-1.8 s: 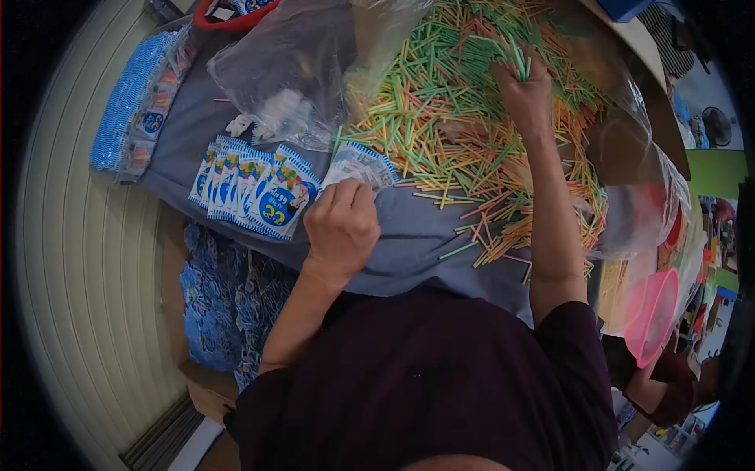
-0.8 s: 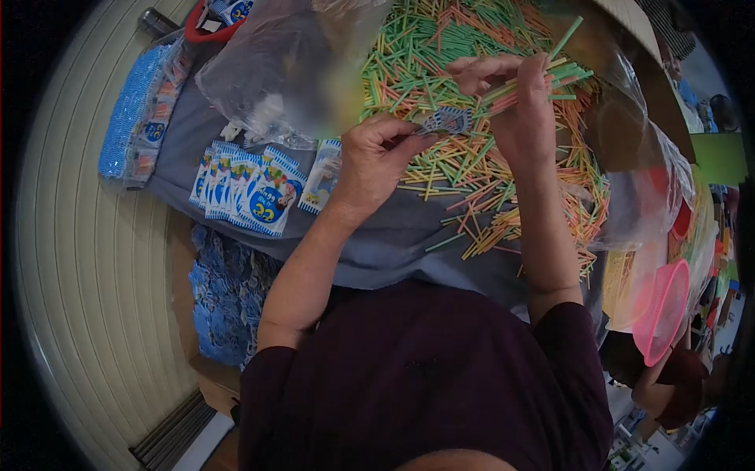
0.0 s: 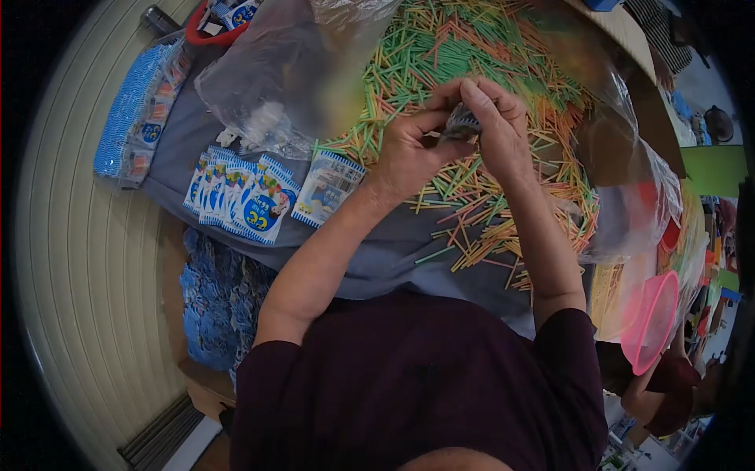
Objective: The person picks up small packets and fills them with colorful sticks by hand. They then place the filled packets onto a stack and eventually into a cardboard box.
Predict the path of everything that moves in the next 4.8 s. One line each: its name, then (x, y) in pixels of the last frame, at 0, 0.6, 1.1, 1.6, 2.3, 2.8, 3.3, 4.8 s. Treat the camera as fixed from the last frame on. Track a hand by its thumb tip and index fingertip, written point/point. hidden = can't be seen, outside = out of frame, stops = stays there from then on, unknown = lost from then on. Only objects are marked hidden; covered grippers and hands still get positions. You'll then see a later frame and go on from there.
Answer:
blue and white candy packet: (460, 122) (262, 205) (259, 214) stops
blue and white candy packet: (328, 187) (328, 187) (331, 171) (330, 173) (353, 171) (439, 130) (433, 130) (430, 133)
bunch of green sticks: hidden hidden hidden hidden (493, 66) (533, 87) (501, 108) hidden
left hand: (469, 143)/(468, 125) (263, 206)/(259, 197) (349, 202)/(341, 190) (335, 190)/(330, 192) (335, 189)/(333, 183) (424, 150)/(413, 142) (426, 148)/(418, 139) (417, 134)/(426, 137)
right hand: (470, 82)/(438, 85) (464, 98)/(458, 75) (447, 62)/(450, 49) (463, 62)/(462, 47) (464, 56)/(448, 46) (498, 71)/(482, 81) (494, 77)/(432, 101) (464, 102)/(451, 75)

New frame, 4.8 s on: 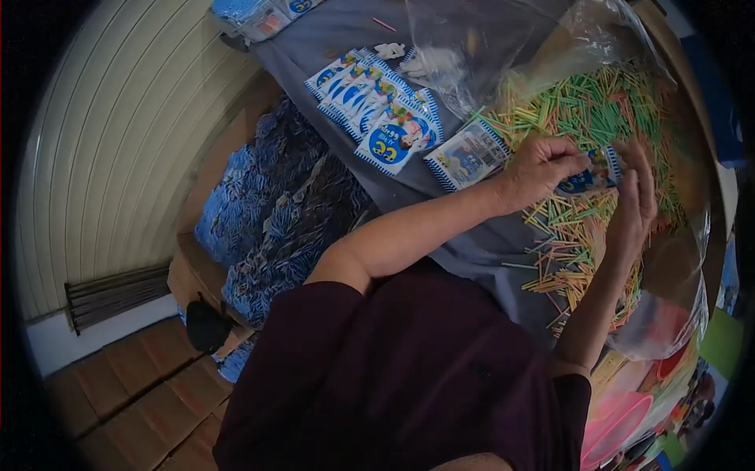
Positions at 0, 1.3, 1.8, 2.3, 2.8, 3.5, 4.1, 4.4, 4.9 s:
blue and white candy packet: (589, 171) (538, 176) (404, 130) (405, 136) stops
blue and white candy packet: (466, 155) (466, 155) (466, 155) (484, 150) (492, 148) (487, 160) (570, 153) (597, 171) (604, 172)
bunch of green sticks: hidden hidden hidden hidden (636, 133) (647, 152) (661, 187) (658, 196) (647, 186)
left hand: (584, 166)/(585, 172) (543, 188)/(542, 174) (393, 128)/(397, 111) (476, 182)/(480, 175) (487, 165)/(489, 164) (471, 170)/(477, 165) (548, 162)/(546, 155) (580, 179)/(581, 169) (589, 173)/(591, 163)
right hand: (624, 167)/(623, 141) (553, 194)/(555, 178) (553, 191)/(554, 174) (592, 133)/(596, 126) (624, 140)/(623, 130) (634, 129)/(626, 132) (686, 180)/(653, 146) (672, 179)/(637, 158) (637, 157)/(610, 141)

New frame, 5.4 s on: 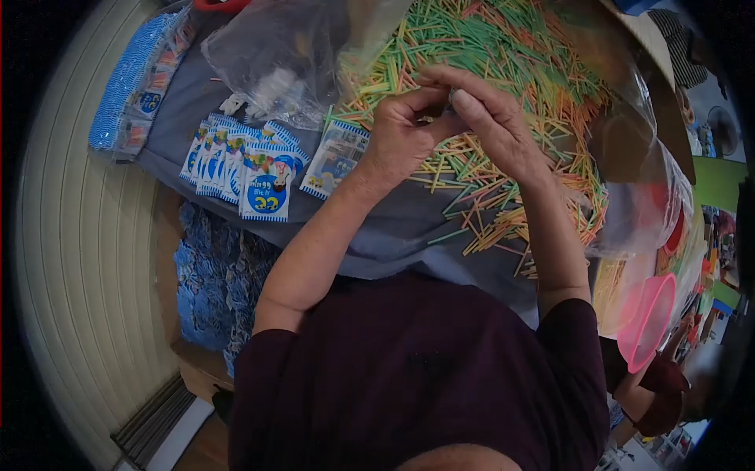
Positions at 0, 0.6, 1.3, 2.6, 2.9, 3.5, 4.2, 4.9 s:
blue and white candy packet: (449, 104) (275, 186) stops
blue and white candy packet: (335, 159) (335, 159) (348, 147) (349, 155) (351, 150) (355, 155) (356, 148) (435, 111)
bunch of orange and mixed sticks: hidden hidden hidden hidden hidden hidden (581, 112) (562, 63)
left hand: (465, 120)/(464, 103) (274, 187)/(264, 177) (363, 177)/(354, 164) (349, 181)/(354, 173) (345, 178)/(348, 170) (349, 185)/(349, 176) (344, 179)/(349, 172) (409, 125)/(405, 113)
right hand: (452, 98)/(427, 72) (459, 164)/(457, 121) (480, 154)/(480, 134) (511, 160)/(522, 143) (510, 161)/(524, 148) (514, 166)/(520, 158) (570, 113)/(566, 110) (576, 43)/(548, 53)

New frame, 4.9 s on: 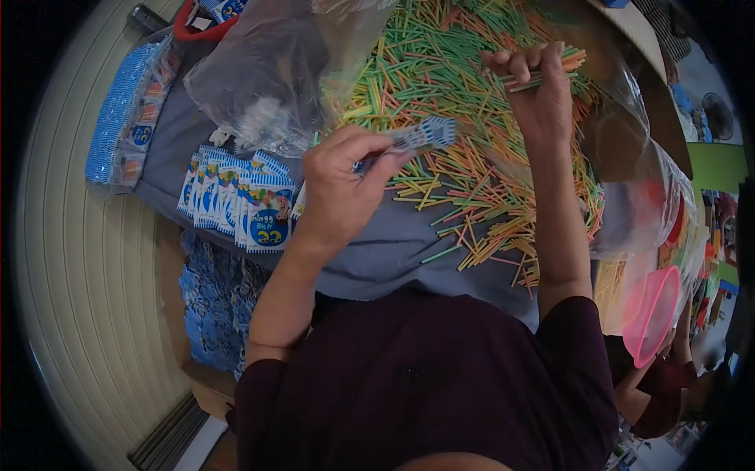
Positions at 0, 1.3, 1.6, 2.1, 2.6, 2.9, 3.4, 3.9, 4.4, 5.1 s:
blue and white candy packet: (415, 137) (301, 214) (261, 225) (254, 227) (244, 228) (246, 211) hidden hidden hidden hidden
stack of filled blue packets: (236, 197) (236, 197) (236, 197) (237, 194) (235, 194) (230, 204) (226, 228) (251, 191) (239, 212) (262, 182)
left hand: (391, 152)/(387, 140) (307, 225)/(300, 206) (253, 219)/(234, 203) (212, 174)/(204, 178) (233, 205)/(223, 179) (221, 219)/(204, 187) (221, 262)/(190, 242) (240, 229)/(201, 185) (220, 239)/(180, 187) (245, 243)/(172, 174)
right hand: (559, 46)/(531, 61) (441, 106)/(421, 116) (280, 250)/(274, 230) (267, 247)/(255, 212) (253, 241)/(242, 214) (258, 235)/(253, 206) (261, 252)/(226, 169) (275, 218)/(227, 164) (231, 233)/(201, 174) (259, 221)/(220, 169)

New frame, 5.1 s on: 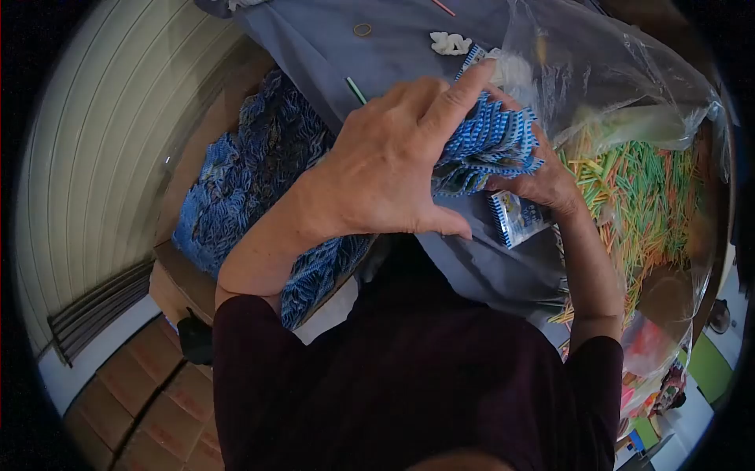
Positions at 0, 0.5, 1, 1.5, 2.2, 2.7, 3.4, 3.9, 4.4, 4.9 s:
blue and white candy packet: (519, 217) (519, 217) (519, 217) (519, 217) (519, 217) (519, 217) (519, 217) (519, 217) (519, 217) (537, 191)
stack of filled blue packets: (486, 144) (507, 133) (302, 144) (317, 181) hidden hidden hidden hidden hidden hidden
left hand: (459, 208)/(488, 60) (463, 168)/(464, 111) (298, 196)/(276, 144) (310, 204)/(295, 174) (310, 189)/(307, 173) (284, 177)/(278, 162) (310, 211)/(270, 187) (488, 73)/(482, 60) (550, 174)/(550, 155) (534, 232)/(553, 222)
right hand: (479, 191)/(471, 93) (478, 169)/(481, 139) (318, 179)/(296, 137) (337, 182)/(300, 168) (406, 224)/(376, 206) (523, 287)/(525, 272) (536, 298)/(544, 284) (590, 295)/(599, 284) (656, 193)/(658, 186) (655, 182)/(656, 169)

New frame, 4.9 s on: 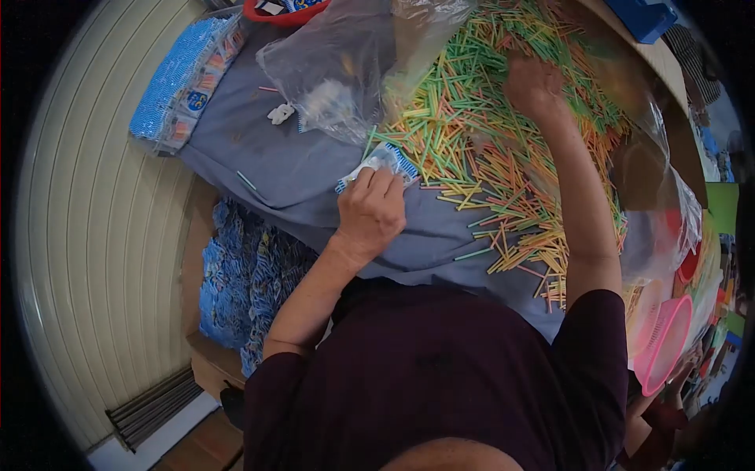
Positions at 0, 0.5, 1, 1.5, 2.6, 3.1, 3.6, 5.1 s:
blue and white candy packet: (380, 167) (392, 165) (393, 171) (446, 158) (531, 128) (541, 122) (552, 113) (314, 180)
bunch of green sticks: hidden (539, 58) (529, 86) (580, 106) (578, 115) (578, 111) hidden hidden
left hand: (391, 199)/(396, 181) (387, 182)/(388, 170) (380, 188)/(385, 174) (427, 172)/(422, 162) (511, 146)/(511, 133) (521, 137)/(521, 126) (536, 140)/(533, 120) (382, 175)/(385, 168)
right hand: (518, 75)/(514, 63) (512, 53)/(517, 41) (502, 79)/(503, 73) (590, 77)/(535, 66) (574, 80)/(520, 89) (559, 82)/(518, 88) (554, 78)/(524, 67) (525, 133)/(523, 115)

